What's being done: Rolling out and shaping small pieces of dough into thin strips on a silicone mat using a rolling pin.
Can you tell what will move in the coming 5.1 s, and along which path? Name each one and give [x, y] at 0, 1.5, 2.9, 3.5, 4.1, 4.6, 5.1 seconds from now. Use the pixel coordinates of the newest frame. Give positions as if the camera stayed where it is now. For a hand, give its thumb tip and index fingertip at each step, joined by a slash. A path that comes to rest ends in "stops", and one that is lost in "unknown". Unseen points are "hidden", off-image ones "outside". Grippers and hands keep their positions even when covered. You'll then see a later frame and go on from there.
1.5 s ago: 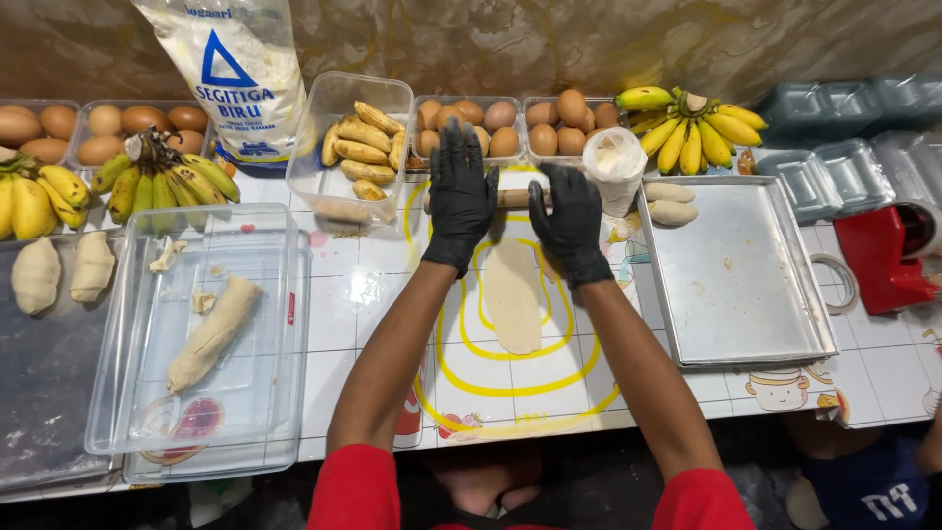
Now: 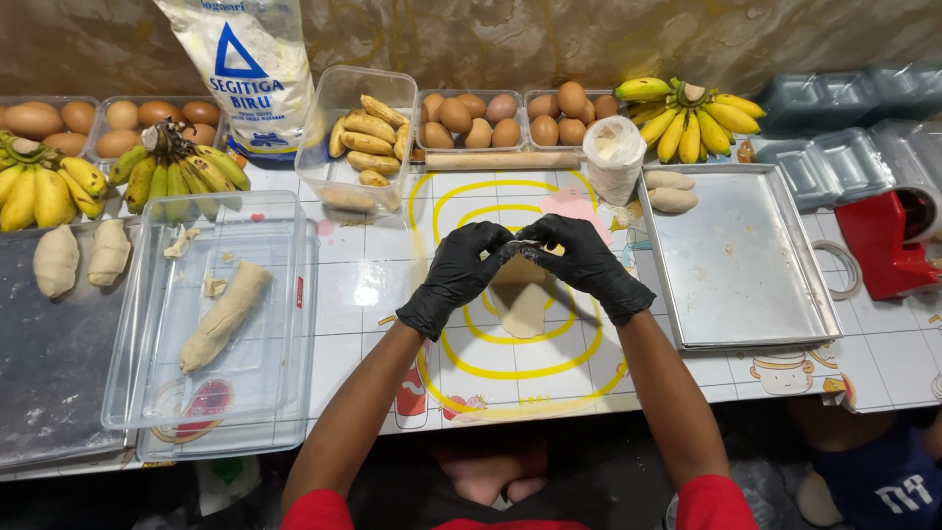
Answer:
flattened dough strip: [521, 287] [524, 269] [514, 261] stops
left hand: [516, 245]/[512, 241] [527, 278]/[525, 230] [483, 243]/[486, 199] [461, 234]/[471, 196] [461, 239]/[473, 201] [463, 239]/[478, 204] [486, 252]/[491, 217]
right hand: [522, 256]/[522, 234] [618, 135]/[625, 128] [597, 145]/[594, 132] [516, 209]/[516, 200] [534, 248]/[533, 240] [522, 259]/[526, 250] [509, 269]/[506, 223]

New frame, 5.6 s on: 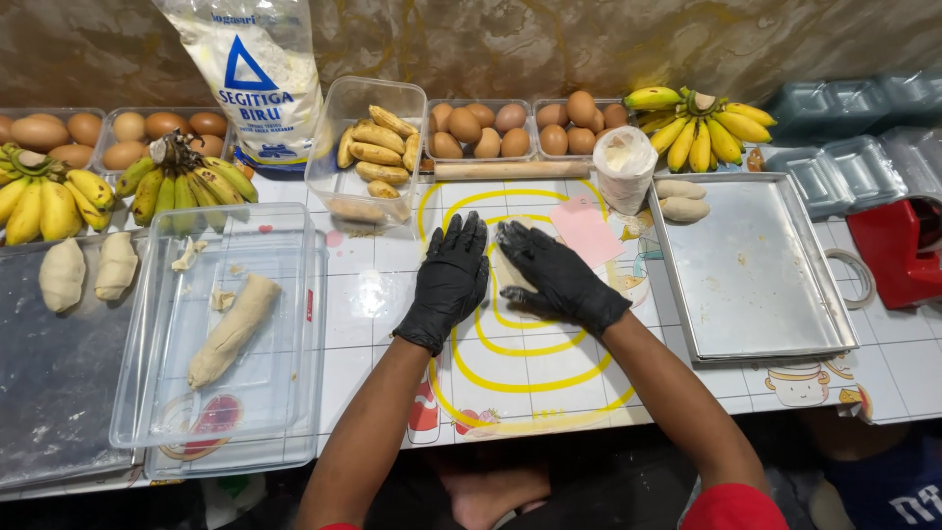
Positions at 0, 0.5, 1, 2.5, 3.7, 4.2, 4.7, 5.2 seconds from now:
wooden rolling pin: [511, 169] [511, 169] [511, 169] [511, 169] [511, 169] [511, 178] [515, 180] [508, 230]
left hand: [484, 260]/[487, 225] [484, 261]/[484, 224] [483, 245]/[488, 220] [473, 249]/[479, 220] [483, 228]/[457, 211] [470, 232]/[475, 209] [473, 235]/[474, 212] [482, 226]/[481, 193]
right hand: [502, 299]/[497, 244] [511, 325]/[501, 273] [525, 258]/[521, 238] [520, 290]/[522, 236] [558, 199]/[565, 170] [536, 194]/[542, 167] [542, 196]/[540, 176] [538, 244]/[537, 217]

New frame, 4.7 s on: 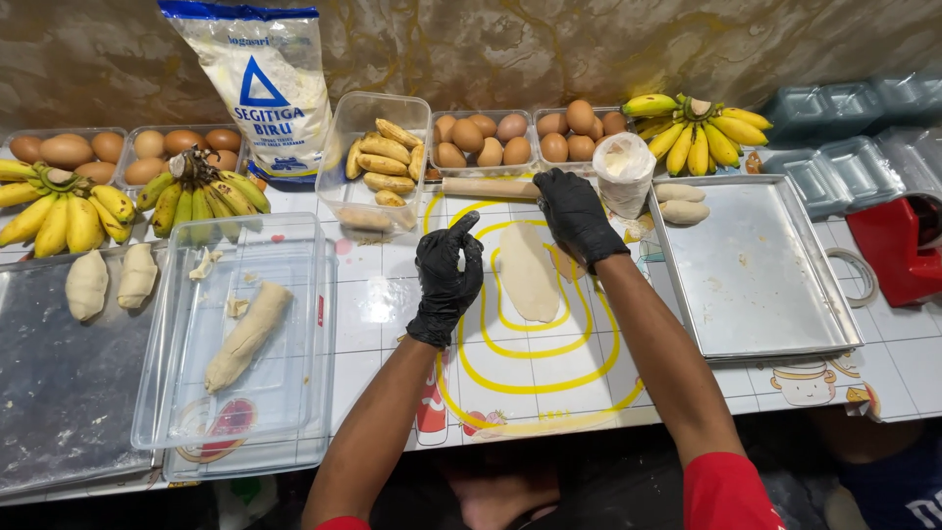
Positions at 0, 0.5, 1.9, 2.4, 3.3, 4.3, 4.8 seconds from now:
wooden rolling pin: [515, 188] [509, 237] [529, 287] [532, 307] [533, 309] [525, 298] [514, 283]
left hand: [475, 241]/[475, 219] [484, 233]/[482, 201] [511, 324]/[489, 276] [505, 345]/[485, 302] [509, 328]/[487, 281] [495, 285]/[474, 241] [487, 251]/[466, 206]
right hand: [543, 203]/[540, 184] [539, 250]/[537, 223] [540, 364]/[566, 278] [547, 390]/[572, 305] [544, 346]/[566, 273] [533, 310]/[556, 245] [526, 268]/[555, 213]

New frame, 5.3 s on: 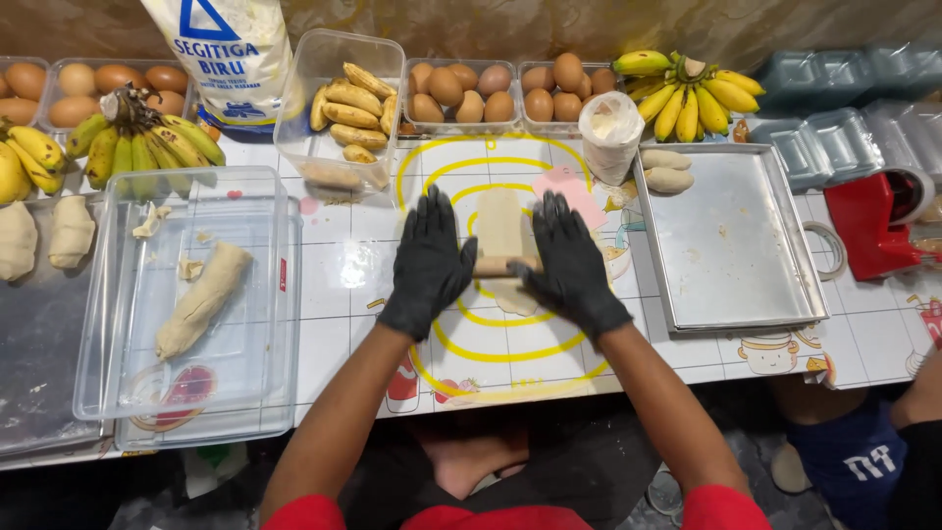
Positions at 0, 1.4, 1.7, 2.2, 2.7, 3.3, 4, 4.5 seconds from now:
wooden rolling pin: [497, 266] [494, 258] [499, 311] [499, 318] [499, 287] [500, 310] [483, 246] [489, 190]
left hand: [475, 243]/[445, 196] [469, 218]/[445, 167] [474, 323]/[456, 269] [479, 335]/[459, 280] [476, 267]/[452, 221] [481, 310]/[460, 259] [467, 174]/[459, 125] [467, 244]/[477, 198]
right hand: [510, 272]/[535, 205] [500, 244]/[533, 189] [506, 367]/[536, 273] [504, 378]/[538, 283] [498, 306]/[522, 228] [502, 354]/[527, 264] [508, 223]/[516, 183] [517, 197]/[522, 172]

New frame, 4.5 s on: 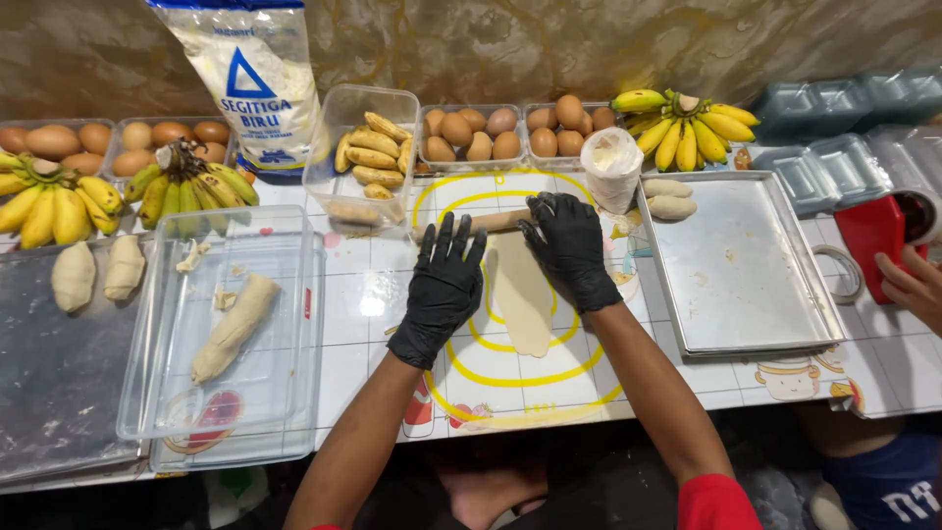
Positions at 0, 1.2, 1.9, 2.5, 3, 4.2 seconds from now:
wooden rolling pin: [497, 222] [486, 180] [492, 196] [497, 233] [496, 216] [519, 182]
left hand: [477, 274]/[486, 229] [504, 263]/[493, 218] [475, 229]/[461, 185] [474, 213]/[460, 177] [479, 191]/[473, 174] [515, 257]/[514, 219]
right hand: [525, 228]/[528, 204] [529, 202]/[528, 178] [531, 205]/[523, 185] [507, 228]/[519, 190] [502, 190]/[509, 154] [550, 207]/[552, 175]

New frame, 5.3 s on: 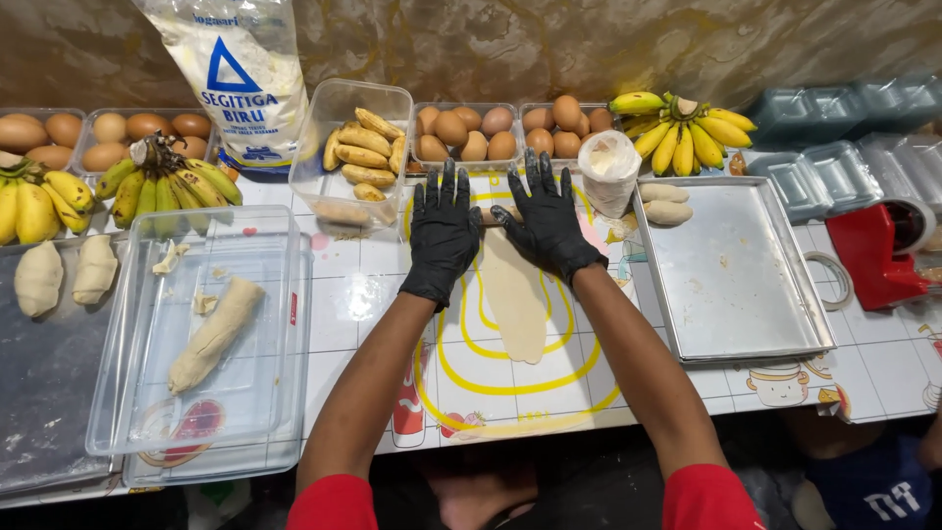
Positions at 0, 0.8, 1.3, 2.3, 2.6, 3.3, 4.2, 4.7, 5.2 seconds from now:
wooden rolling pin: [493, 216] [555, 204] [529, 209] [495, 238] [497, 225] [500, 224] [493, 211] [503, 235] [498, 261]
left hand: [477, 209]/[465, 171] [484, 246]/[475, 201] [480, 245]/[477, 207] [474, 227]/[460, 191] [464, 193]/[467, 149] [479, 261]/[481, 227] [466, 238]/[459, 193] [473, 245]/[471, 215] [478, 241]/[466, 206]
right hand: [497, 213]/[511, 172] [566, 251]/[590, 225] [545, 238]/[557, 212] [512, 227]/[525, 182] [519, 189]/[523, 152] [535, 237]/[524, 215] [536, 227]/[524, 198] [527, 251]/[532, 213] [511, 260]/[532, 214]

